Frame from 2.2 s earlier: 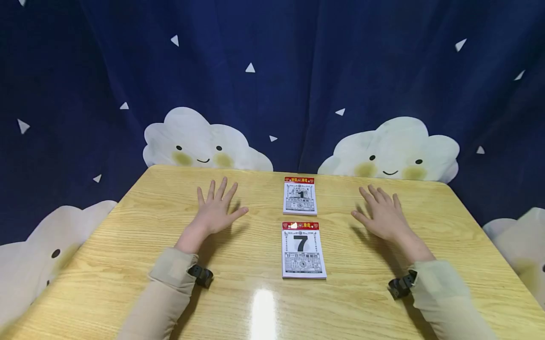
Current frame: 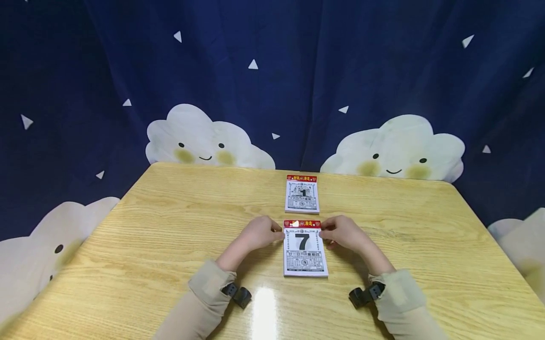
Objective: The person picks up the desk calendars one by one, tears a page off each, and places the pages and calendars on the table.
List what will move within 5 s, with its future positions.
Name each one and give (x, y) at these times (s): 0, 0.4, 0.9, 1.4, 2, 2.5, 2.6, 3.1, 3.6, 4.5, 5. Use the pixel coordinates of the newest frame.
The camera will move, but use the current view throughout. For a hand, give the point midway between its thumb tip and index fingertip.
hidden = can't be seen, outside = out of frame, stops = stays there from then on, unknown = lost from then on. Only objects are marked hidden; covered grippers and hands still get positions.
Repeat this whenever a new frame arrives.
tear-off calendar with red header: (305, 248) (304, 247) (304, 236) (303, 224) (305, 211) stops
calendar page numbered 7: (305, 251) (304, 250) (304, 239) (303, 227) (305, 214) (302, 212) (303, 213) (302, 211) (302, 210) (303, 207) (308, 199)
left hand: (285, 233) (286, 236) (288, 223) (286, 210) (287, 201) stops
right hand: (320, 232) (320, 229) (322, 217) (323, 208) (327, 196) (324, 193) (321, 196) (301, 239) (302, 233) (310, 220) (321, 202)

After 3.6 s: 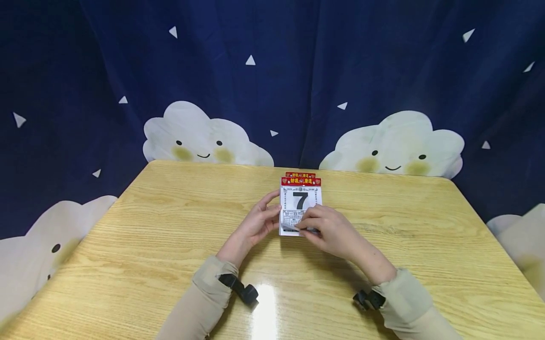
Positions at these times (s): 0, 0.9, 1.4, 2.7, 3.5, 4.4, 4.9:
tear-off calendar with red header: (301, 207) (301, 207) (300, 209) (300, 209) (286, 196) (287, 215) (292, 232)
calendar page numbered 7: (301, 208) (301, 205) (306, 197) (314, 194) (330, 175) (350, 194) (347, 217)
left hand: (283, 198) (283, 199) (283, 199) (284, 198) (269, 191) (273, 206) (280, 219)
right hand: (300, 232) (309, 218) (320, 200) (328, 184) (354, 177) (367, 190) (361, 204)

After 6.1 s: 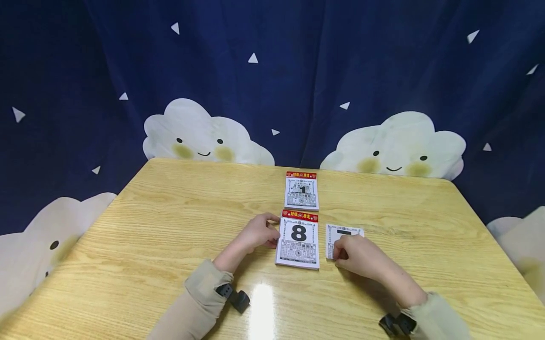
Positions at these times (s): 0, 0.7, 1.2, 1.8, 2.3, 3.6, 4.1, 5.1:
tear-off calendar with red header: (301, 191) (301, 191) (301, 191) (303, 192) (302, 192) (300, 180) stops
calendar page numbered 1: (301, 193) (301, 193) (301, 193) (303, 194) (302, 194) (300, 182) stops
left hand: (282, 229) (281, 215) (285, 202) (286, 196) (288, 197) (284, 185) stops
right hand: (339, 262) (336, 241) (326, 206) (321, 198) (317, 198) (321, 186) (321, 185) (300, 204)

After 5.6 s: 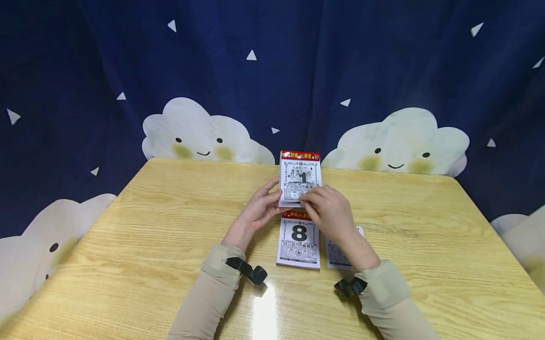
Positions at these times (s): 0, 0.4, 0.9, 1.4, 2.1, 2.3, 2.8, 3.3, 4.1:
tear-off calendar with red header: (301, 178) (299, 180) (295, 182) (293, 180) (298, 183) (290, 177) (288, 179) (291, 183) (298, 188)
calendar page numbered 1: (301, 180) (301, 181) (311, 174) (321, 168) (331, 168) (347, 162) (354, 169) (353, 176) (337, 191)
right hand: (303, 201) (307, 197) (327, 182) (339, 179) (353, 175) (366, 171) (373, 175) (372, 176) (350, 197)

